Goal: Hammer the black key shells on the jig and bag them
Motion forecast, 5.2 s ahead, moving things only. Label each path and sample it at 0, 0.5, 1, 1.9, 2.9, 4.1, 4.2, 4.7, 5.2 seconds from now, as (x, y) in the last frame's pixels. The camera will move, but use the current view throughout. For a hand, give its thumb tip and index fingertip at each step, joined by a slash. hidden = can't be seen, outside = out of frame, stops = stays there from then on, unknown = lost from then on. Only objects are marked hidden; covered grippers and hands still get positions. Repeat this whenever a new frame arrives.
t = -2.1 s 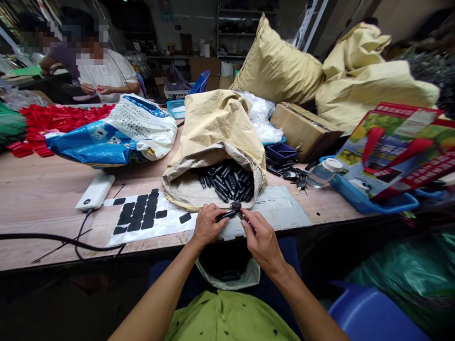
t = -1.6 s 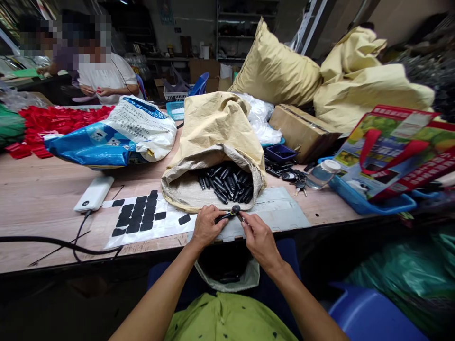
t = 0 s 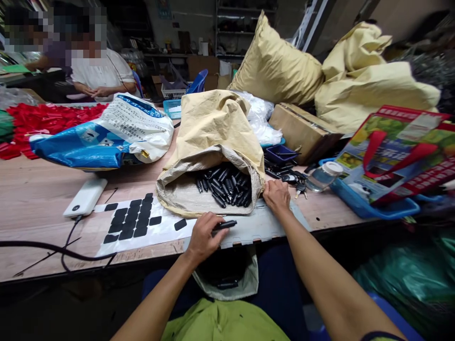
small hammer with black handle: (282, 206) (281, 205) (281, 206) (282, 206) (262, 225) (288, 211) (286, 208) stops
black key shell: (225, 224) (227, 281) hidden hidden hidden hidden hidden hidden hidden
black key shell: hidden hidden (219, 202) (223, 226) (223, 223) (223, 223) (224, 223) (223, 218) (225, 224)
left hand: (228, 232)/(227, 227) (225, 273)/(229, 266) (218, 206)/(224, 201) (227, 228)/(227, 222) (226, 225)/(224, 220) (225, 224)/(224, 221) (225, 224)/(224, 221) (221, 216)/(221, 224) (224, 223)/(224, 229)
right hand: (267, 183)/(267, 186) (266, 183)/(267, 186) (267, 183)/(267, 186) (268, 184)/(267, 187) (262, 219)/(257, 215) (283, 203)/(280, 194) (279, 200)/(276, 192) (272, 189)/(272, 184) (272, 189)/(272, 185)

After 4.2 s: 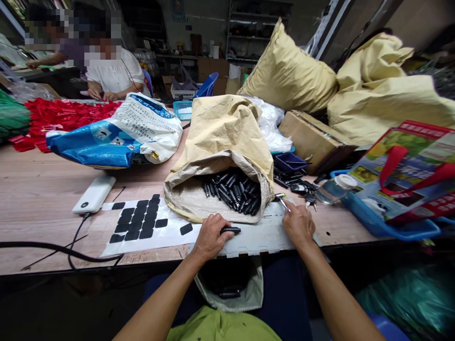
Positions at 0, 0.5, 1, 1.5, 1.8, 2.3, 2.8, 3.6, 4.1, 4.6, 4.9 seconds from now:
small hammer with black handle: (294, 219) (293, 218) (293, 219) (293, 220) (293, 220) (293, 220) (294, 221) (257, 244) (256, 247) (299, 219) (291, 218)
black key shell: (230, 230) (230, 226) (232, 232) (234, 285) hidden hidden hidden hidden hidden hidden hidden
black key shell: hidden hidden hidden hidden hidden (226, 206) (230, 228) stops
left hand: (231, 232)/(231, 228) (229, 223)/(228, 232) (232, 231)/(231, 237) (235, 280)/(239, 273) (235, 227)/(239, 221) (227, 212)/(229, 208) (233, 231)/(232, 225) stops
right hand: (288, 210)/(284, 201) (281, 198)/(280, 193) (281, 199)/(281, 193) (281, 199)/(281, 194) (282, 199)/(281, 194) (281, 199)/(281, 194) (280, 199)/(281, 193) (252, 238)/(244, 224) (253, 239)/(245, 225) (293, 212)/(289, 200) (282, 203)/(280, 194)

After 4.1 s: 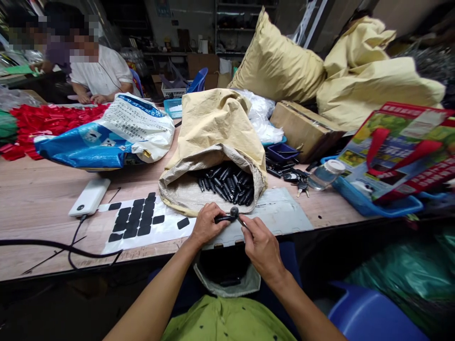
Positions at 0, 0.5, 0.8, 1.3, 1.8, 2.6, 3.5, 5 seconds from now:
small hammer with black handle: (251, 234) (292, 206) (285, 205) (288, 208) (287, 207) (287, 207) (288, 209) (262, 230)
black key shell: (225, 218) (226, 218) (226, 217) (226, 216) (244, 274) hidden hidden hidden
black key shell: hidden hidden hidden hidden hidden (217, 191) (227, 218) (228, 217)
left hand: (229, 221)/(227, 217) (228, 221)/(227, 217) (228, 219)/(227, 217) (228, 217)/(227, 217) (243, 276)/(243, 274) (222, 191)/(220, 198) (226, 220)/(225, 218) (230, 220)/(228, 216)
right hand: (248, 227)/(240, 214) (286, 199)/(283, 188) (276, 192)/(274, 184) (274, 188)/(275, 184) (274, 188)/(275, 185) (274, 188)/(275, 184) (274, 189)/(275, 184) (258, 220)/(252, 209)

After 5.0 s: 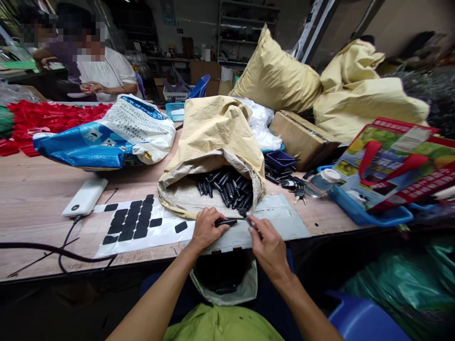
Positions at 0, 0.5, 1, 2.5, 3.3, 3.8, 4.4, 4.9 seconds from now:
small hammer with black handle: (260, 236) (291, 225) stops
right hand: (255, 226)/(250, 214) (270, 208)/(266, 201) (233, 218)/(232, 220) (226, 227)/(228, 224) (226, 222)/(228, 228) (229, 225)/(234, 235) (229, 229)/(236, 234) (230, 228)/(231, 226)

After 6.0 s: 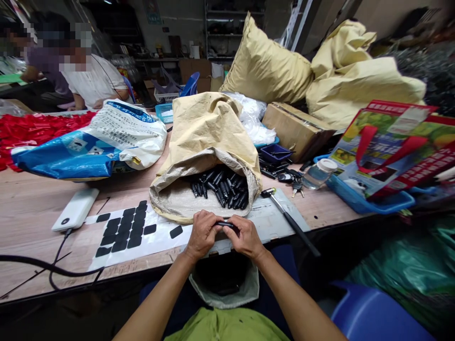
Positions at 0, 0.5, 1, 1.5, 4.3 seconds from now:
black key shell: (225, 224) (222, 225) (219, 226) (218, 232) hidden
left hand: (219, 225)/(223, 224) (221, 226)/(223, 223) (221, 226)/(223, 225) (228, 234)/(223, 229) (187, 281)/(182, 276)
right hand: (224, 227)/(227, 231) (222, 228)/(228, 231) (230, 220)/(231, 234) (225, 227)/(231, 237) (247, 250)/(249, 260)

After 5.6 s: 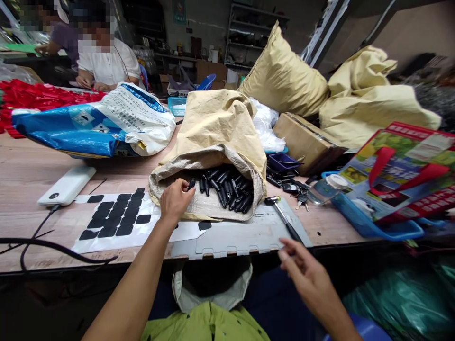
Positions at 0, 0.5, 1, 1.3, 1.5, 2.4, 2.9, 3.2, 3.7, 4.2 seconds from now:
small hammer with black handle: (289, 226) (294, 223) (243, 253) (241, 257) (246, 257) (291, 241) (289, 236) stops
black key shell: (191, 185) (216, 228) (215, 227) (215, 227) (215, 228) (215, 232) (216, 232) (235, 291) hidden hidden
left hand: (195, 191)/(192, 189) (217, 231)/(217, 225) (217, 232)/(219, 226) (217, 231)/(220, 226) (217, 231)/(219, 225) (217, 236)/(214, 230) (218, 235)/(218, 230) (235, 289)/(238, 289) (226, 283)/(229, 277) (203, 187)/(199, 190)
right hand: (281, 255)/(278, 241) (292, 224)/(294, 226) (245, 259)/(240, 239) (242, 260)/(234, 238) (245, 260)/(238, 237) (291, 239)/(290, 228) (286, 235)/(284, 224) (281, 227)/(281, 218) stops

